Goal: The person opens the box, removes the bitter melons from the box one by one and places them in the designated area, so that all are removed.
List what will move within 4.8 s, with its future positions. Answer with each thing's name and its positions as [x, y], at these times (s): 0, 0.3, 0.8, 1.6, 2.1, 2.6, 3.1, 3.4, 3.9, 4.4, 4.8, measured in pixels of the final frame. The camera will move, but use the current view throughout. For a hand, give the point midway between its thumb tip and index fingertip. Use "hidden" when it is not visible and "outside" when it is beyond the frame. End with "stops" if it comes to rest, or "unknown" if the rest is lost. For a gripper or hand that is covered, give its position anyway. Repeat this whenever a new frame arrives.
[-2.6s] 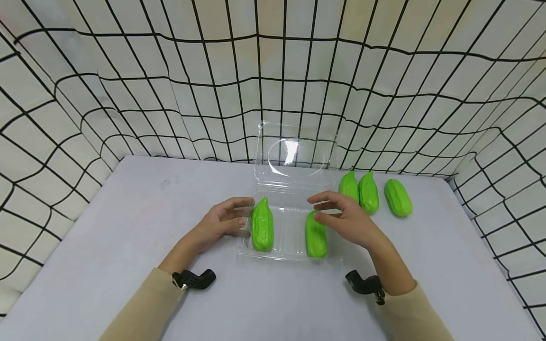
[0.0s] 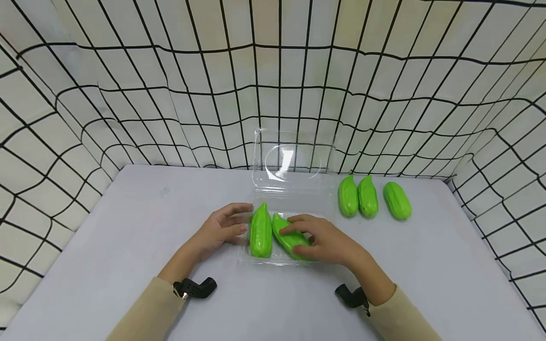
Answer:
green bitter melon: [292, 238] [289, 226] [322, 199] [366, 203] [372, 210] [375, 218] [373, 231] [372, 236] stops
right hand: [276, 241] [278, 229] [313, 199] [358, 200] [362, 207] [362, 216] [358, 226] [356, 233] [353, 236] [354, 232] [354, 231]

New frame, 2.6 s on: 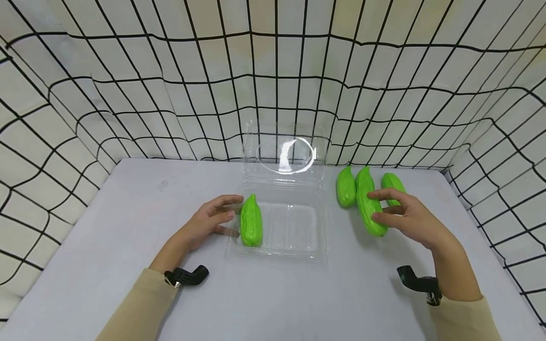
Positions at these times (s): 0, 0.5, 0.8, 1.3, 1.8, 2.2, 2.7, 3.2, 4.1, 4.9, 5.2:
green bitter melon: [371, 208] [369, 221] [368, 227] [365, 230] stops
right hand: [359, 207] [355, 217] [353, 224] [350, 226] [351, 223] [351, 222] [355, 207] [328, 206] [251, 213] [238, 238] [236, 237]

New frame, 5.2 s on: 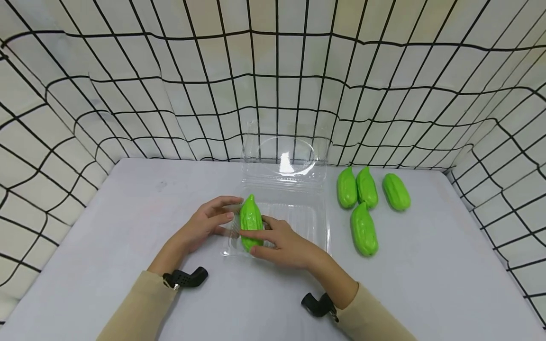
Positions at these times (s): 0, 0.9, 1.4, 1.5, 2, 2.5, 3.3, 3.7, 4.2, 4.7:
green bitter melon: [251, 224] [264, 209] [274, 208] [283, 209] [325, 201] [339, 201] [361, 193] [365, 192] [370, 190] [377, 189]
right hand: [236, 239] [255, 222] [264, 204] [273, 204] [314, 197] [327, 195] [349, 187] [353, 185] [360, 182] [366, 181]

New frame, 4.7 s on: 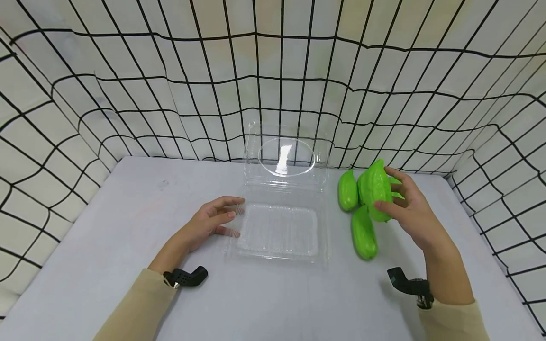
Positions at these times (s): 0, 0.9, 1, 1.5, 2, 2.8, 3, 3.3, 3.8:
green bitter melon: [379, 191] [385, 200] [385, 200] [392, 209] [394, 216] [394, 223] [388, 227] stops
right hand: [368, 183] [369, 190] [370, 191] [373, 198] [373, 205] [370, 212] [370, 214] [370, 214] [375, 206]

